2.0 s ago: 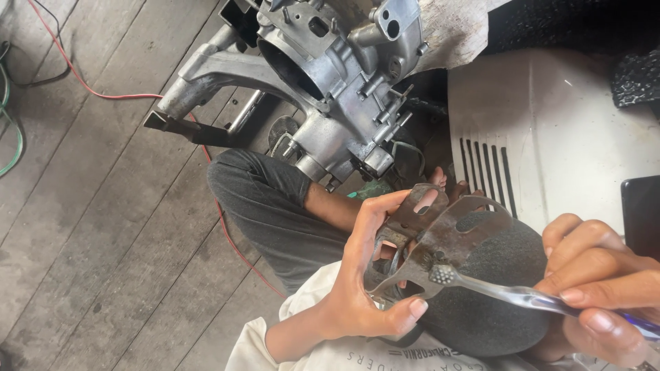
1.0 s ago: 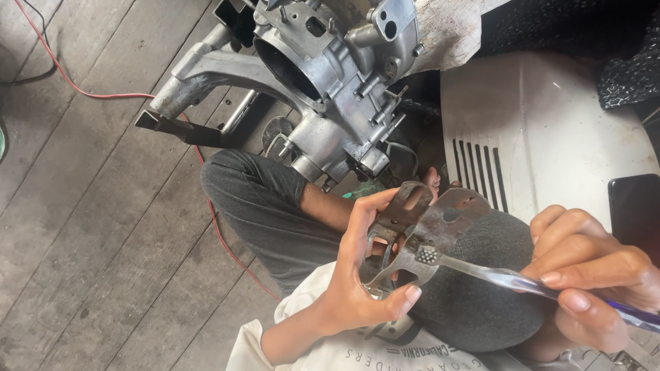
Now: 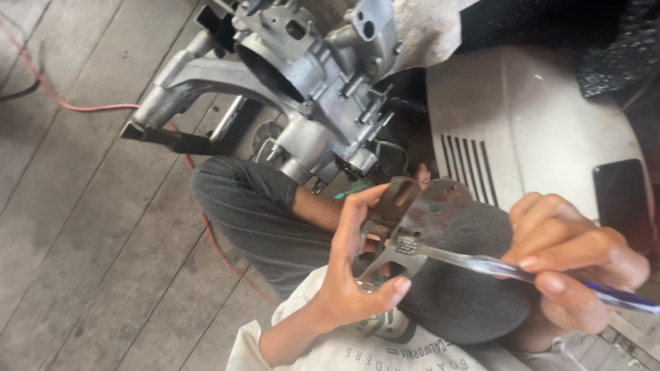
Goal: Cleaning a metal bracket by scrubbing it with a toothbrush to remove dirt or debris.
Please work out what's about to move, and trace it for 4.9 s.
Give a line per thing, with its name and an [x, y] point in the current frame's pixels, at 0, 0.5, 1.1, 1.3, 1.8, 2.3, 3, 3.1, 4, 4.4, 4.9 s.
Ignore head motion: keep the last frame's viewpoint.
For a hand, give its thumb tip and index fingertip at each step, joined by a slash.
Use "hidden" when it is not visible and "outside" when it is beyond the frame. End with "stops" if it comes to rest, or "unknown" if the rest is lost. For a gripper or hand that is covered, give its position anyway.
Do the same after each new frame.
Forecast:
slotted U-shaped metal bracket: [406, 229] [413, 236] [407, 243] [393, 237] [399, 242] [366, 233] [424, 256] [424, 253] [425, 260] [374, 247] [349, 222]
clear and blue toothbrush: [516, 272] [512, 284] [513, 291] [521, 280] [510, 284] [519, 279] [516, 296] [516, 296] [526, 293] [523, 281] [499, 277]
left hand: [404, 282]/[389, 187] [411, 293]/[391, 191] [406, 295]/[380, 188] [395, 283]/[359, 184] [395, 293]/[367, 186] [392, 295]/[361, 188] [419, 311]/[393, 197] [419, 309]/[395, 196] [415, 314]/[401, 202] [372, 295]/[337, 189] [345, 289]/[360, 183]
right hand: [543, 282]/[536, 270] [530, 291]/[533, 281] [532, 299]/[534, 288] [546, 290]/[538, 276] [529, 291]/[525, 279] [541, 294]/[540, 281] [538, 308]/[537, 294] [541, 306]/[540, 296] [550, 297]/[552, 288] [537, 279]/[539, 273] [507, 285]/[516, 272]

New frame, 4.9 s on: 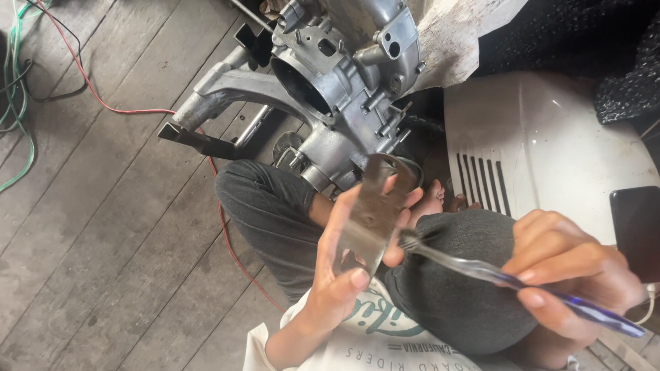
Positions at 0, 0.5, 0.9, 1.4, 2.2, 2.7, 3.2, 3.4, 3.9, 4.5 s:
slotted U-shaped metal bracket: [371, 216] [419, 275] [454, 263] [456, 258] [487, 277] [473, 265] [428, 252] [410, 243] [431, 260] [449, 275]
clear and blue toothbrush: [516, 283] [541, 294] [554, 247] [512, 326] [571, 309] [580, 306] [551, 284] [549, 278] [541, 307] [645, 286]
left hand: [366, 276]/[382, 183] [397, 336]/[387, 164] [431, 302]/[336, 172] [442, 301]/[337, 176] [458, 328]/[382, 205] [449, 305]/[384, 193] [411, 296]/[365, 190] [394, 287]/[352, 190] [412, 306]/[370, 203] [417, 312]/[382, 211]
right hand: [523, 293]/[533, 279] [540, 301]/[554, 294] [605, 286]/[598, 278] [546, 346]/[568, 331] [605, 332]/[634, 325] [610, 308]/[625, 301] [598, 314]/[600, 300] [589, 302]/[591, 295] [574, 316]/[587, 307] outside/[658, 313]

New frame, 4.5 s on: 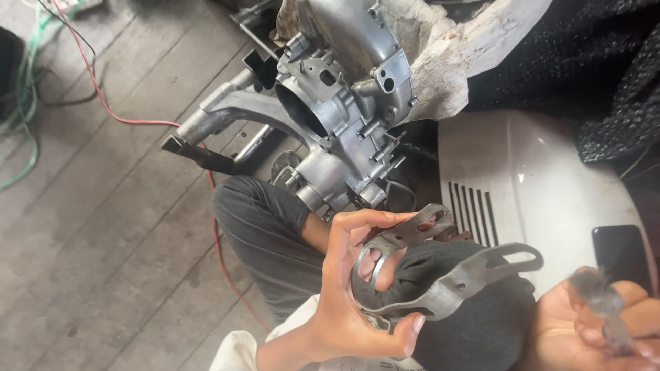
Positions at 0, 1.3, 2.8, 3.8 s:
slotted U-shaped metal bracket: [443, 286] [428, 262] [412, 258] [419, 257]
clear and blue toothbrush: [613, 317] [562, 306] [516, 310] [561, 289]
left hand: [411, 319]/[387, 223] [410, 295]/[382, 210] [400, 293]/[369, 202] [408, 294]/[381, 203]
right hand: [646, 354]/[623, 343] [601, 322]/[603, 315] [533, 315]/[548, 311] [597, 317]/[603, 313]

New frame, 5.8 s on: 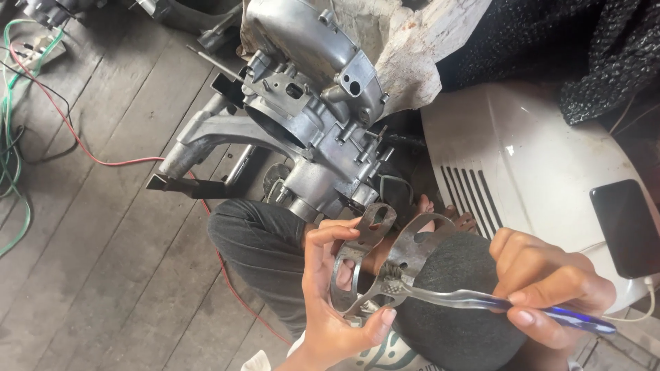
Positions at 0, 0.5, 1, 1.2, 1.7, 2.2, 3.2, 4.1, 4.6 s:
slotted U-shaped metal bracket: [396, 264] [396, 270] [394, 269] [397, 275] [397, 277] [406, 277] [403, 266] [394, 263] [392, 281]
clear and blue toothbrush: [497, 304] [503, 313] [501, 310] [508, 296] [508, 308] [523, 292] [515, 317] [535, 295] [518, 318]
left hand: [390, 310]/[357, 235] [387, 315]/[355, 240] [390, 313]/[359, 240] [390, 316]/[361, 242] [399, 321]/[368, 246] [406, 316]/[378, 244] [396, 306]/[375, 240] [386, 309]/[373, 247] [371, 296]/[367, 257]
right hand: [510, 308]/[521, 303] [523, 314]/[529, 311] [524, 313]/[529, 305] [529, 297]/[546, 293] [527, 311]/[536, 304] [552, 300]/[564, 295] [547, 312]/[545, 304] [558, 304]/[560, 300] [543, 313]/[553, 304]

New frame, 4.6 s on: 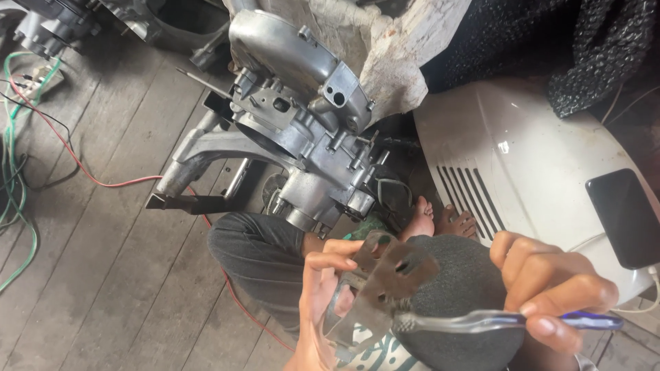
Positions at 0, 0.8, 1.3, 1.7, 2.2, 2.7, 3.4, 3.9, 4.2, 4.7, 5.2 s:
slotted U-shaped metal bracket: [377, 291] [389, 280] [403, 284] [396, 277] [394, 277] [391, 278] [396, 276] [388, 265] [385, 267] [387, 262] [394, 261]
clear and blue toothbrush: [505, 321] [519, 290] [504, 320] [500, 317] [512, 277] [516, 325] [515, 335] [520, 280] [507, 280] [522, 258] [518, 283]
left hand: [356, 309]/[353, 267] [395, 353]/[334, 265] [395, 347]/[348, 264] [394, 344]/[337, 265] [393, 348]/[345, 281] [390, 346]/[345, 276] [392, 341]/[361, 271] [386, 335]/[358, 268] [387, 335]/[357, 267] [388, 333]/[357, 267] [397, 333]/[366, 265]
right hand: [530, 315]/[538, 306] [554, 296]/[553, 293] [538, 315]/[536, 309] [538, 308]/[532, 297] [555, 291]/[547, 289] [555, 317]/[549, 315] [560, 322]/[556, 325] [549, 287]/[553, 290] [553, 285]/[551, 289] [563, 274]/[567, 275] [567, 287]/[557, 291]

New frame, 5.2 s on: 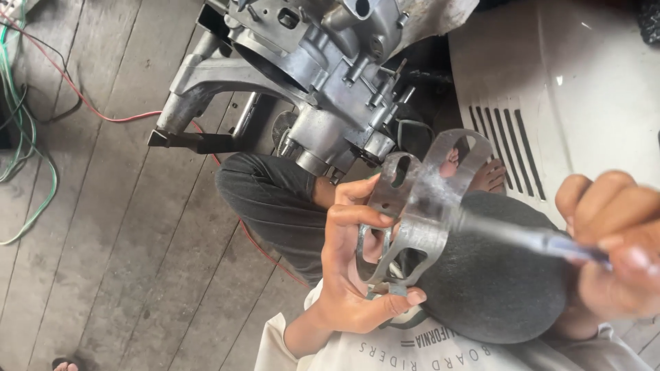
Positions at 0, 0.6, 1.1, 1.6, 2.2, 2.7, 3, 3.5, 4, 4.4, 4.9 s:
slotted U-shaped metal bracket: [421, 216] [405, 226] [402, 229] [417, 274] [370, 294] [361, 307] [392, 316] [405, 310] [379, 329] [426, 301] [384, 331]
clear and blue toothbrush: [559, 245] [541, 240] [528, 271] [538, 270] [519, 303] [519, 305] [530, 286] [520, 308] [550, 279] [515, 313] [512, 300]
left hand: [420, 295]/[386, 220] [397, 332]/[322, 193] [388, 330]/[326, 202] [397, 345]/[326, 206] [411, 361]/[349, 209] outside/[334, 250] outside/[379, 252] [443, 347]/[395, 252] outside/[377, 250] [535, 274]/[493, 162] outside/[390, 245]
right hand: [621, 252]/[609, 256] [568, 250]/[574, 244] [564, 267]/[567, 267] [582, 278]/[579, 275] [558, 306]/[560, 297] [555, 309]/[555, 303] [571, 295]/[570, 289] [559, 307]/[559, 304] [620, 276]/[603, 253] [542, 317]/[547, 317] [546, 304]/[555, 301]

